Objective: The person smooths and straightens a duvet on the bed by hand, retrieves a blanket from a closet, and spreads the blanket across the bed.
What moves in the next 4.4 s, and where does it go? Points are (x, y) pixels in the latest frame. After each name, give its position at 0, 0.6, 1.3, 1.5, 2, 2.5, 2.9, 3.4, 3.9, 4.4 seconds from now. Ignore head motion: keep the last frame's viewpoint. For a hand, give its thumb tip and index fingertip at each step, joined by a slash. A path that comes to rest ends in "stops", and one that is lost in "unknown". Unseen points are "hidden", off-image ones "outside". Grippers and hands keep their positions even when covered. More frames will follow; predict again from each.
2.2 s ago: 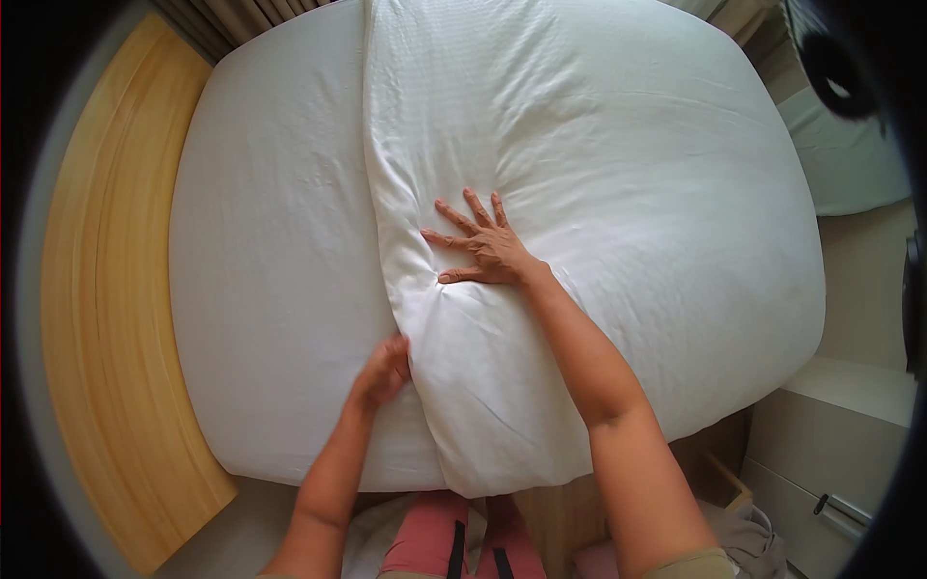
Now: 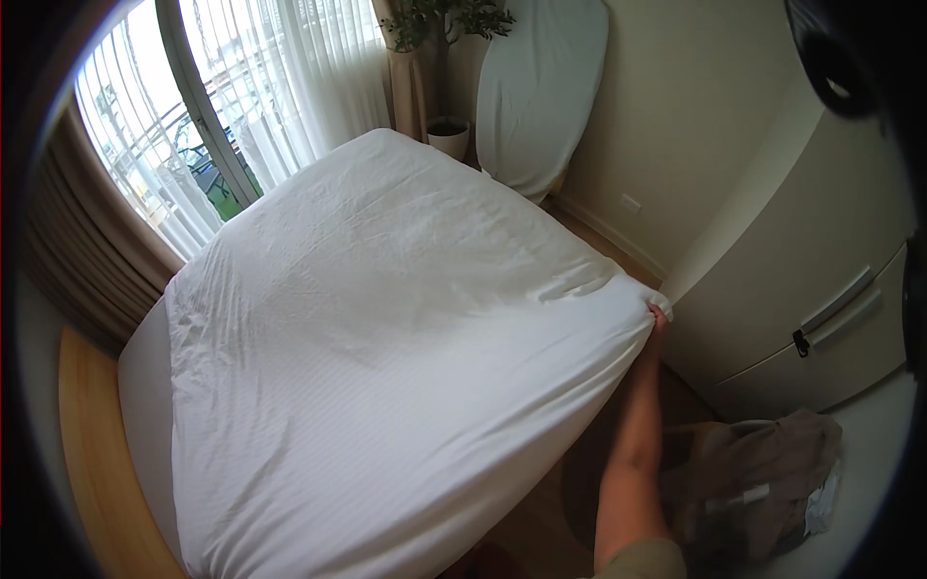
white duvet: (398, 340) (363, 404) (354, 397) (366, 399) (389, 352) (423, 298) (391, 264) (414, 220) (351, 274) (287, 316)
left hand: outside outside (358, 578)/(352, 575) outside/(350, 578) (350, 573)/(338, 577) (474, 422)/(459, 394) (526, 348)/(519, 312) (539, 321)/(533, 289) (531, 309)/(531, 274) (469, 479)/(443, 460)
right hand: (651, 305)/(640, 298) (706, 352)/(689, 340) (603, 400)/(599, 399) (613, 395)/(605, 390) (616, 410)/(614, 410) (614, 327)/(611, 327) (576, 264)/(586, 259) (598, 226)/(607, 236) (573, 292)/(578, 285) (448, 284)/(441, 269)

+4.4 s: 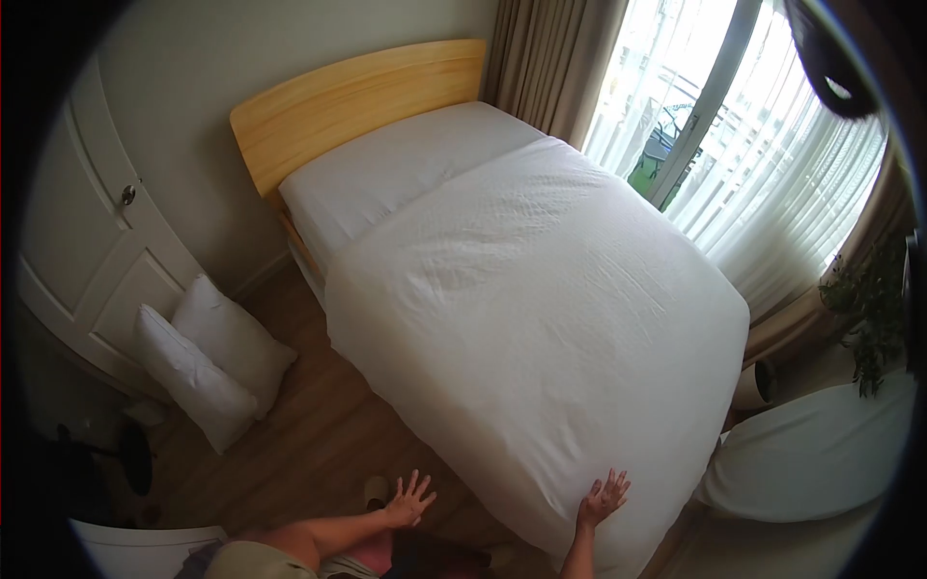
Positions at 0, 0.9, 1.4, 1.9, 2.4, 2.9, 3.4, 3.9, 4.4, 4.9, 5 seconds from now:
white duvet: (550, 326) (520, 226) (543, 218) (571, 223) (572, 226) (532, 257) (503, 249) (525, 317) (569, 484) stops
left hand: (419, 514)/(435, 492) (344, 243)/(346, 231) (475, 161)/(479, 175) (553, 135)/(550, 140) (546, 136)/(546, 142) (477, 192)/(474, 196) (382, 261)/(383, 265) (354, 278)/(350, 282) unknown
right hand: (603, 481)/(618, 471) (474, 216)/(490, 208) (507, 195)/(519, 189) (510, 218)/(520, 213) (513, 220)/(522, 216) (510, 212)/(521, 207) (349, 275)/(356, 275) (424, 413)/(416, 420) unknown

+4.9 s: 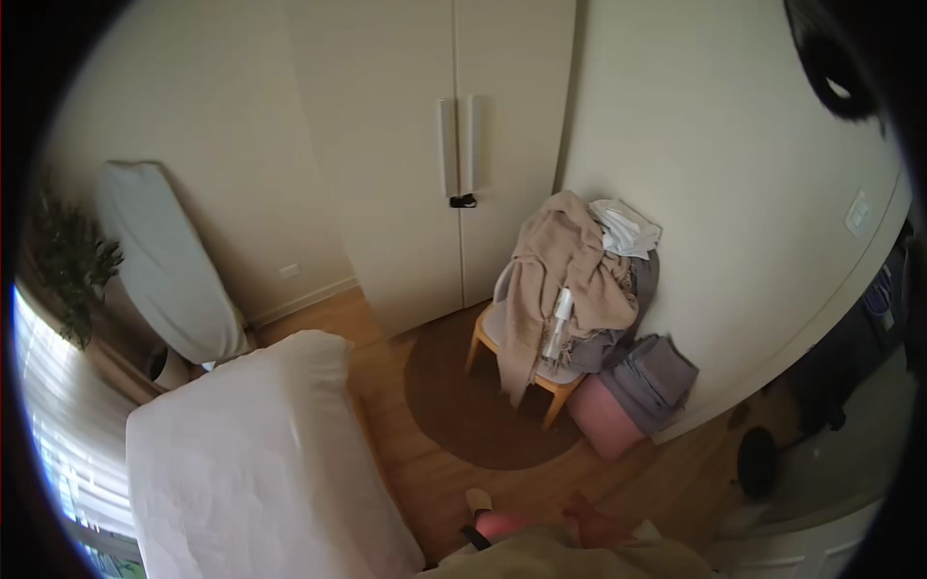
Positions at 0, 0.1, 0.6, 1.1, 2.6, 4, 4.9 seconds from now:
white closet door with long handle: (398, 152) (398, 152) (398, 152) (393, 131) (208, 241) stops
white closet door with long handle: (510, 130) (510, 130) (510, 130) (510, 130) (518, 100) (511, 95) (498, 93)
left hand: (378, 570)/(380, 578) (365, 508)/(361, 516) (445, 148)/(437, 141) (452, 119)/(442, 117) (330, 353)/(333, 357) (410, 229)/(410, 232) (404, 236)/(406, 238)
right hand: (563, 500)/(567, 497) (548, 471)/(551, 473) (564, 432)/(567, 434) (555, 407)/(552, 409) (480, 122)/(474, 129) (482, 123)/(486, 122) (465, 118)/(469, 111)

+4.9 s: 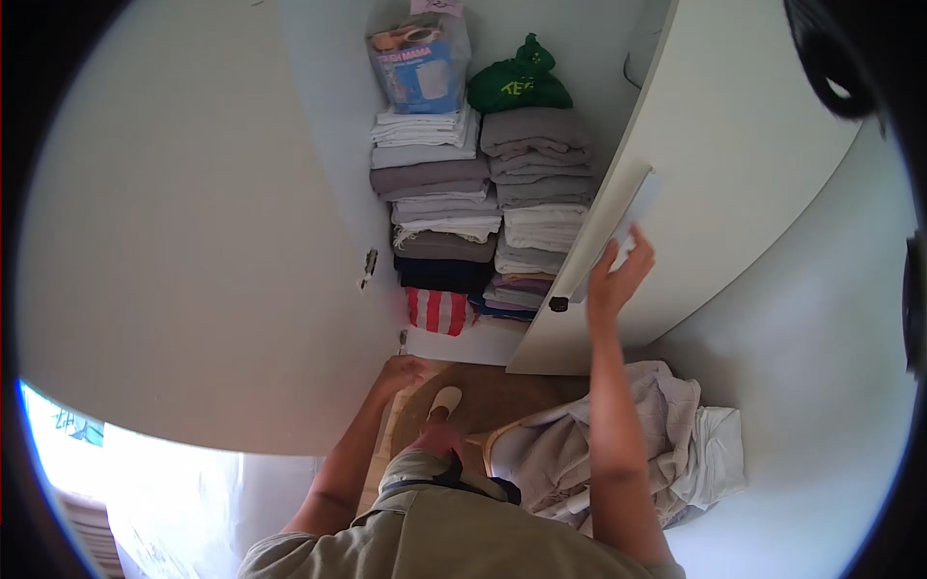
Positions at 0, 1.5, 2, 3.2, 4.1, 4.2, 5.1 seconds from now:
cream fringed knit blanket: (446, 229) (464, 230) (467, 229) (470, 245) (453, 251) (453, 257) (449, 245)
white closet door with long handle: (702, 195) (667, 280) stops
left hand: (421, 364)/(426, 362) (440, 221)/(449, 216) (441, 215)/(451, 210) (428, 208)/(438, 205) (433, 208)/(447, 209) (434, 220)/(448, 221) (439, 211)/(449, 211)
right hand: (614, 238)/(630, 227) (498, 187)/(491, 193) (498, 189)/(492, 195) (499, 220)/(501, 220) (476, 228)/(485, 226) (474, 226)/(483, 222) (451, 237)/(454, 229)

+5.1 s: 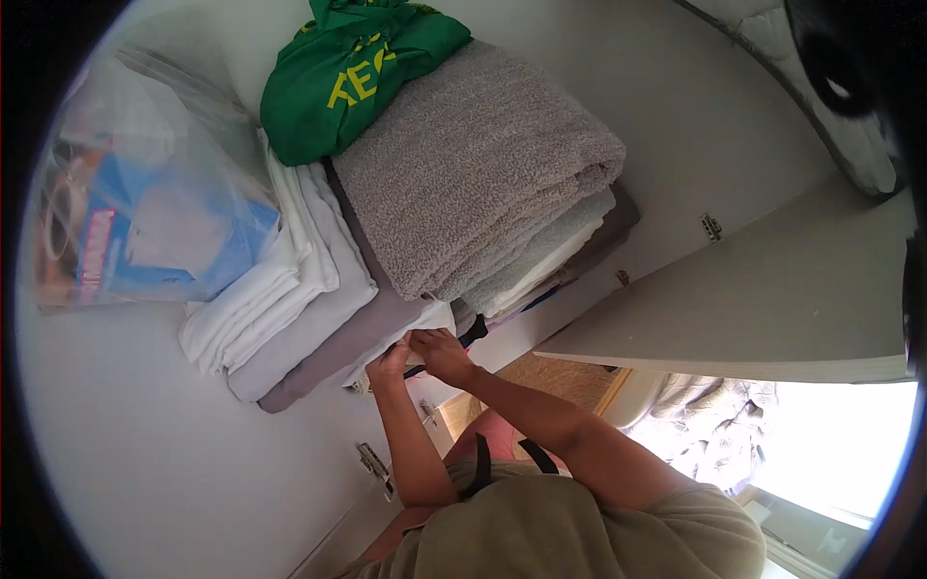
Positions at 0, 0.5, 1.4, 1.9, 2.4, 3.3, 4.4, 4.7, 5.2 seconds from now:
cream fringed knit blanket: (417, 352) (432, 348) (443, 372) (541, 375) (540, 408) outside outside outside outside
white closet door with long handle: (348, 538) (348, 538) (348, 538) (348, 538) (348, 538) (348, 538) outside outside hidden
left hand: (369, 318)/(380, 306) (345, 316)/(358, 292) (328, 303)/(344, 281) (318, 305)/(334, 283) (298, 349)/(295, 338) outside unknown
right hand: (419, 356)/(411, 338) (435, 281)/(435, 267) (457, 384)/(455, 368) (554, 435)/(566, 391) (598, 434)/(582, 385) outside outside unknown

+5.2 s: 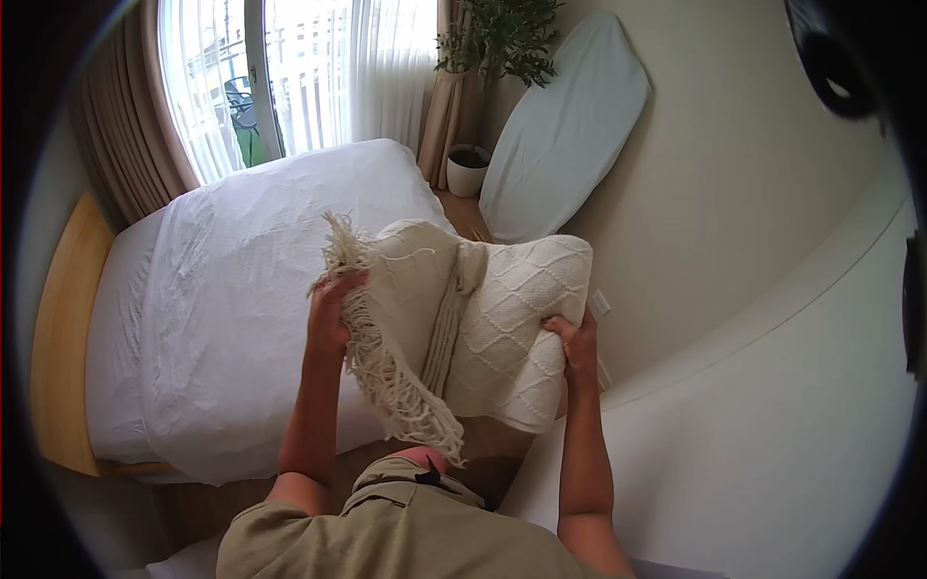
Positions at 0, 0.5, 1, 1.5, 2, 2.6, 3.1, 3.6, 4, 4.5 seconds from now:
cream fringed knit blanket: (461, 330) (381, 343) (364, 355) (360, 264) (435, 156) (410, 54) (335, 60) outside (331, 194) (294, 219)
left hand: (363, 272)/(363, 261) (304, 358)/(289, 342) (366, 388)/(362, 384) (255, 329)/(245, 326) (395, 147)/(382, 143) (275, 60)/(243, 70) (133, 146)/(133, 158) unknown
right hand: (550, 321)/(556, 293) (477, 338)/(473, 325) (383, 396)/(383, 380) (455, 178)/(449, 170) (445, 24)/(425, 16) outside outside outside (407, 81)/(405, 80) (306, 160)/(301, 161)

